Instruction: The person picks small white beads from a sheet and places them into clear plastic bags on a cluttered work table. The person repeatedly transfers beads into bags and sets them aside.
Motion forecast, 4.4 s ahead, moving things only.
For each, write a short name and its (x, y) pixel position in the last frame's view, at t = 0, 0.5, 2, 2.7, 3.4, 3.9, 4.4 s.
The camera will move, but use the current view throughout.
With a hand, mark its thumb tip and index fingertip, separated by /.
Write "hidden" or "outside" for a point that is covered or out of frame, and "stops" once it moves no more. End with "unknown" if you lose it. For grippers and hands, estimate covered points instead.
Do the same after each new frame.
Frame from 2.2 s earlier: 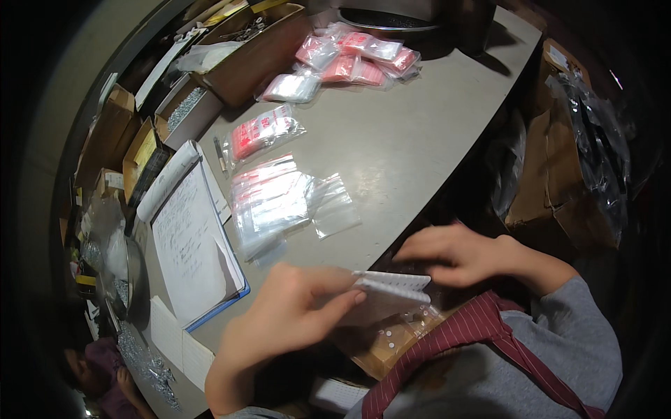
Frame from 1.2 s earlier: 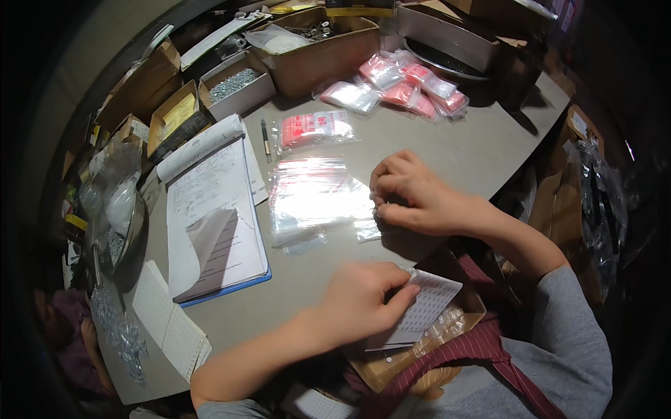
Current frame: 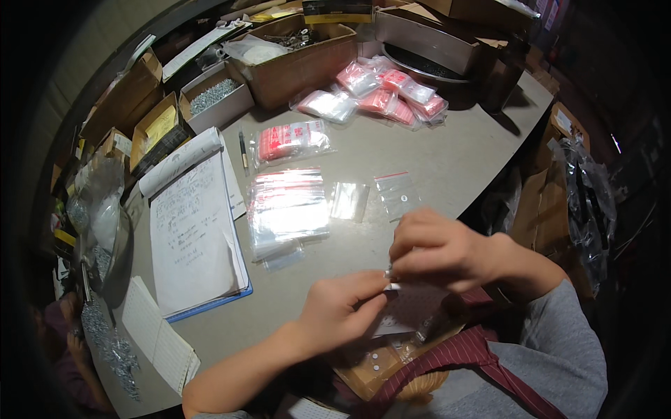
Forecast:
white sheets of small round stickers: (404, 307) (413, 291) (379, 284) (388, 292) (385, 299) (392, 295) (401, 287)
left hand: (383, 298)/(389, 285) (383, 301)/(394, 287) (352, 257)/(352, 266) (365, 267)/(368, 262) (365, 275)/(366, 265) (364, 273)/(369, 266) (361, 286)/(368, 269)
right hand: (416, 283)/(402, 272) (395, 204)/(392, 186) (419, 257)/(406, 236) (411, 258)/(409, 252) (408, 268)/(409, 259) (415, 254)/(424, 247) (433, 260)/(420, 239)

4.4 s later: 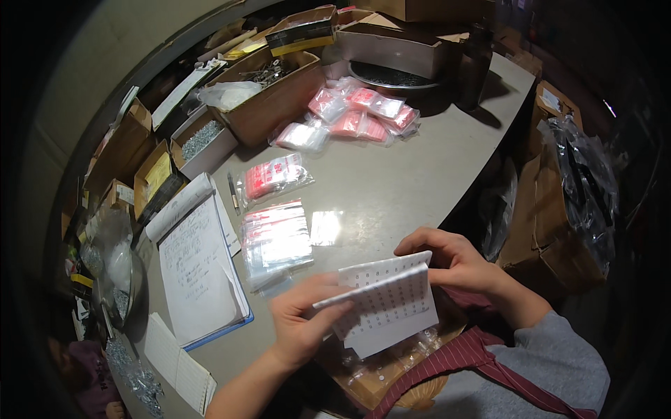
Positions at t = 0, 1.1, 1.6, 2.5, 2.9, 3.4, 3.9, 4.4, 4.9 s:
white sheets of small round stickers: (386, 302) (391, 317) (388, 305) (383, 313) (385, 312) (371, 318) (367, 320) (362, 316) (380, 303)
left hand: (346, 304)/(351, 288) (361, 311)/(366, 295) (349, 310)/(363, 294) (357, 303)/(361, 284) (358, 306)/(361, 288) (351, 300)/(350, 291) (348, 292)/(342, 290) (343, 282)/(347, 283) (362, 308)/(357, 299)
right hand: (416, 273)/(403, 254) (410, 283)/(408, 273) (407, 277)/(405, 267) (401, 280)/(397, 281) (401, 274)/(397, 274) (410, 249)/(404, 247) (402, 284)/(390, 268) (406, 284)/(392, 274) (329, 210)/(322, 198)

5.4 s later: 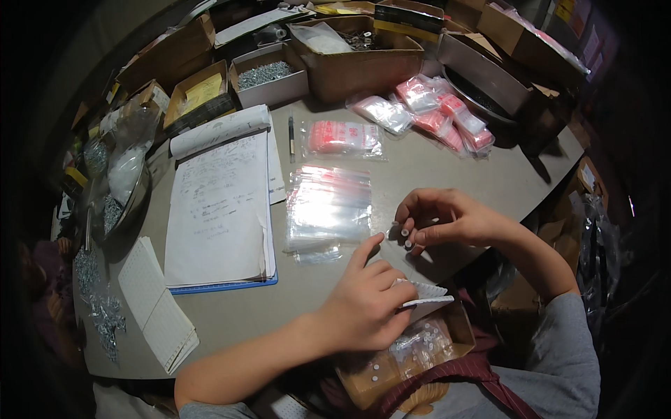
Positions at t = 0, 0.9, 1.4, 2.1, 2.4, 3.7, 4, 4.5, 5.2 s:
small clear zip bag: hidden hidden hidden hidden hidden (451, 196) (451, 196) (451, 196) (430, 178)
small clear zip bag: hidden hidden hidden (375, 171) (413, 173) (444, 185) (448, 185) (488, 180) (484, 185)
left hand: (402, 312)/(411, 298) (398, 323)/(401, 312) (398, 322)/(408, 309) (398, 313)/(404, 300) (401, 315)/(410, 300) (395, 311)/(404, 297) stops
right hand: (421, 241)/(403, 222) (407, 249)/(378, 215) (407, 227)/(380, 175) (418, 203)/(391, 148) (435, 197)/(419, 144) (455, 203)/(451, 175) (464, 197)/(457, 172) (473, 194)/(479, 153) (435, 213)/(421, 176)

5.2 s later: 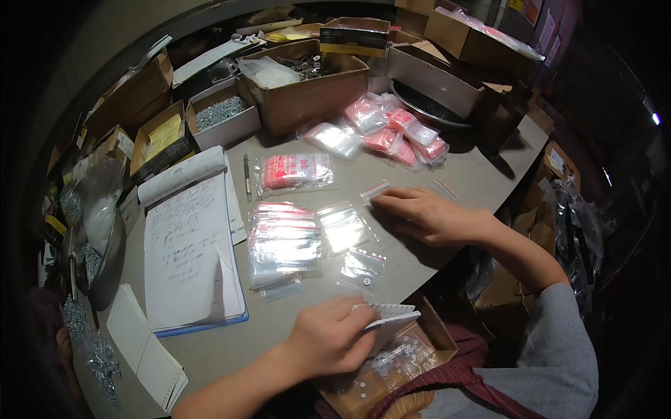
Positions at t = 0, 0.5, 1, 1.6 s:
small clear zip bag: (381, 199) (366, 176) stops
left hand: (368, 331)/(370, 317) (368, 330)/(374, 313) (367, 330)/(375, 313) (368, 314)/(364, 305)
right hand: (393, 231)/(375, 197) (369, 205)/(356, 163) (370, 217)/(371, 206) (410, 282)/(396, 264)

